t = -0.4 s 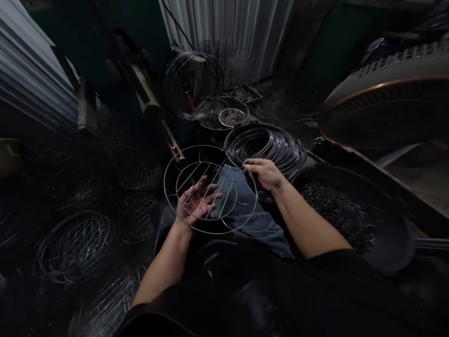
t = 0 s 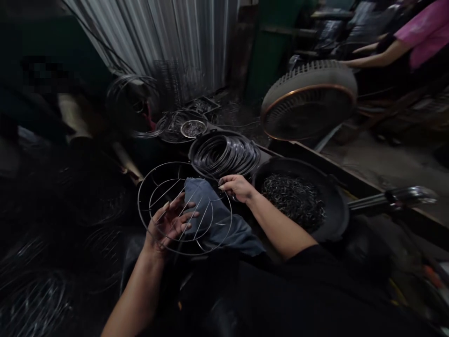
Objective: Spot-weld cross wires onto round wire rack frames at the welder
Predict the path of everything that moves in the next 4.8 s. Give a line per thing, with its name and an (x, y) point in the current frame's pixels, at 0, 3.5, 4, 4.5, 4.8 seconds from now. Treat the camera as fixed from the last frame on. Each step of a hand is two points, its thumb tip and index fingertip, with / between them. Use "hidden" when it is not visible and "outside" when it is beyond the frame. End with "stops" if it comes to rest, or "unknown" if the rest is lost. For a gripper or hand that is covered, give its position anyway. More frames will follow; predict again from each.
round wire rack frame: (184, 208) (139, 228) (158, 215) (161, 218) (162, 210)
single wire ring: hidden hidden hidden (233, 149) (247, 148)
left hand: (172, 202)/(186, 194) (114, 233)/(117, 222) (144, 223)/(136, 203) (151, 223)/(139, 203) (159, 210)/(148, 195)

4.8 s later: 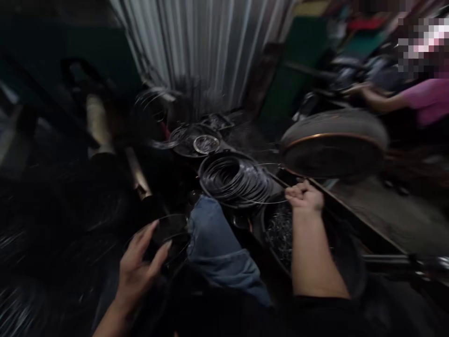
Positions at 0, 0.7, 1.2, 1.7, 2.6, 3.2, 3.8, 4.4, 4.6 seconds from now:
round wire rack frame: (172, 242) (162, 245) (161, 255) (158, 281) (157, 264) (152, 252) (139, 238) (143, 222) (140, 218)
single wire ring: (270, 183) (233, 247) (234, 227) (166, 264) (171, 271) (147, 263) (153, 232) (147, 216) (143, 211)
left hand: (169, 242)/(159, 220) (212, 242)/(202, 227) (203, 245)/(198, 228) (118, 276)/(123, 255) (140, 285)/(118, 246) (123, 271)/(117, 237) (126, 246)/(129, 235) (130, 232)/(133, 220) (130, 227)/(132, 219)
right hand: (306, 182)/(306, 182) (265, 207)/(269, 209) (291, 206)/(290, 205) (210, 224)/(211, 213) (165, 237)/(168, 232) (144, 247)/(144, 238) (146, 217)/(147, 218) (150, 202)/(151, 205) (149, 200)/(150, 203)

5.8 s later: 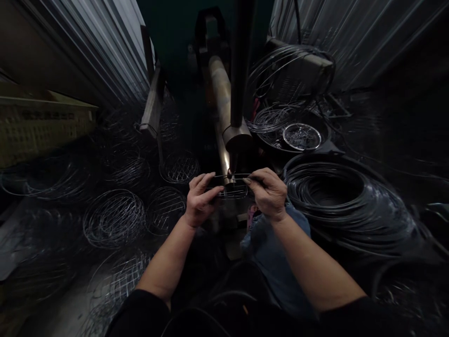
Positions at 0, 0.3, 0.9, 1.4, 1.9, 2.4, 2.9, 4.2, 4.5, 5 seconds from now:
round wire rack frame: (232, 189) (232, 188) (232, 186) (232, 185) (233, 187) (231, 185) (242, 196) (232, 189) (235, 191) (233, 193)
single wire ring: (235, 180) (235, 179) (235, 174) (235, 173) (236, 174) (236, 175) (246, 189) (235, 182) (239, 184) (238, 185)
left hand: (219, 193)/(223, 189) (220, 194)/(222, 188) (219, 188)/(222, 184) (218, 188)/(222, 182) (220, 188)/(223, 181) (243, 212)/(242, 198) (252, 208)/(237, 191) (241, 196)/(233, 181) (245, 201)/(232, 182) (235, 195)/(225, 183)
right hand: (246, 178)/(247, 181) (245, 178)/(247, 180) (245, 171)/(246, 175) (245, 172)/(246, 174) (245, 172)/(245, 174) (263, 180)/(262, 177) (264, 202)/(263, 204) (238, 182)/(237, 182) (246, 188)/(243, 186) (252, 200)/(251, 202)

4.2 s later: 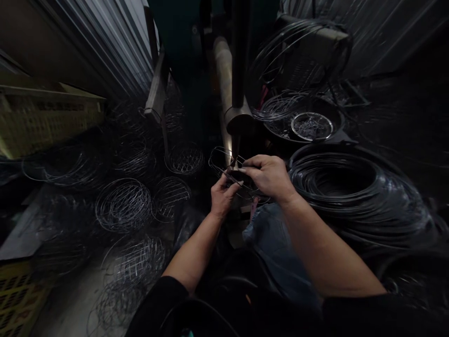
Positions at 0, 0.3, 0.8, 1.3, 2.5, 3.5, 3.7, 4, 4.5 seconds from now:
left hand: (243, 182)/(235, 168) (247, 187)/(235, 169) (237, 181)/(228, 171) (231, 173)/(226, 165) (226, 169)/(231, 174) (239, 194)/(230, 177) (241, 194)/(229, 175) (238, 189)/(225, 171) (234, 187)/(221, 170)
right hand: (240, 168)/(238, 168) (248, 173)/(245, 172) (253, 184)/(252, 186) (244, 171)/(243, 174) (251, 177)/(247, 181) (264, 203)/(262, 201) (261, 195)/(257, 194) (247, 183)/(244, 183) (241, 180)/(242, 180)

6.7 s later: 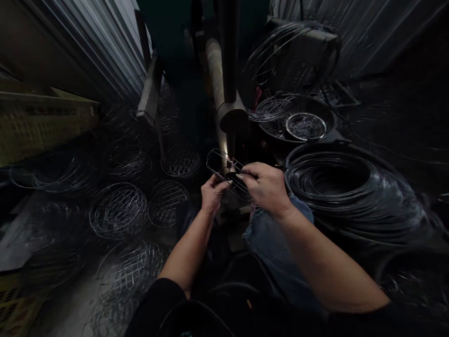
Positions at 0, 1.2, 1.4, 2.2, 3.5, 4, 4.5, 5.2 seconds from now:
single wire ring: (236, 168) (233, 169) (232, 169) (233, 168) (240, 174) (233, 169) (233, 170) (241, 176)
left hand: (232, 182)/(226, 174) (230, 181)/(227, 179) (228, 180)/(226, 179) (228, 180)/(226, 180) (230, 181)/(235, 187) (222, 175)/(231, 182) (221, 176)/(232, 184) (231, 195)/(219, 177)
right hand: (241, 173)/(237, 177) (247, 179)/(242, 185) (244, 177)/(241, 182) (244, 173)/(242, 181) (257, 186)/(251, 191) (242, 173)/(237, 177) (243, 171)/(239, 177) (270, 196)/(268, 191)

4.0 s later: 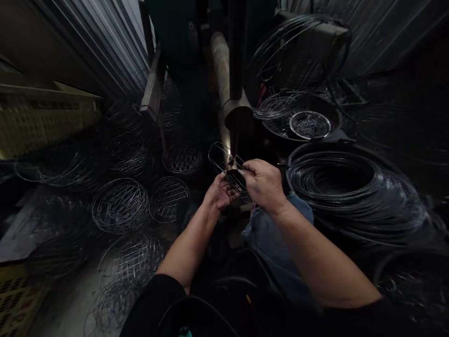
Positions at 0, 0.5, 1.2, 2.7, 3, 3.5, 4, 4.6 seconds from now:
round wire rack frame: (231, 171) (231, 172) (237, 178) (233, 170) (231, 172) (231, 175) (230, 191) (395, 217)
single wire ring: (235, 166) (235, 167) (243, 174) (238, 166) (236, 168) (235, 171) (236, 187) (437, 194)
left hand: (223, 172)/(232, 179) (223, 173)/(233, 181) (232, 192)/(221, 174) (234, 187)/(223, 167) (234, 188)/(223, 168) (234, 191)/(223, 171) (230, 206)/(220, 186) (252, 229)/(249, 211)
right hand: (244, 170)/(239, 174) (245, 169)/(241, 174) (271, 194)/(269, 189) (244, 172)/(246, 171) (243, 172)/(247, 171) (241, 173)/(246, 172) (253, 202)/(254, 199) outside

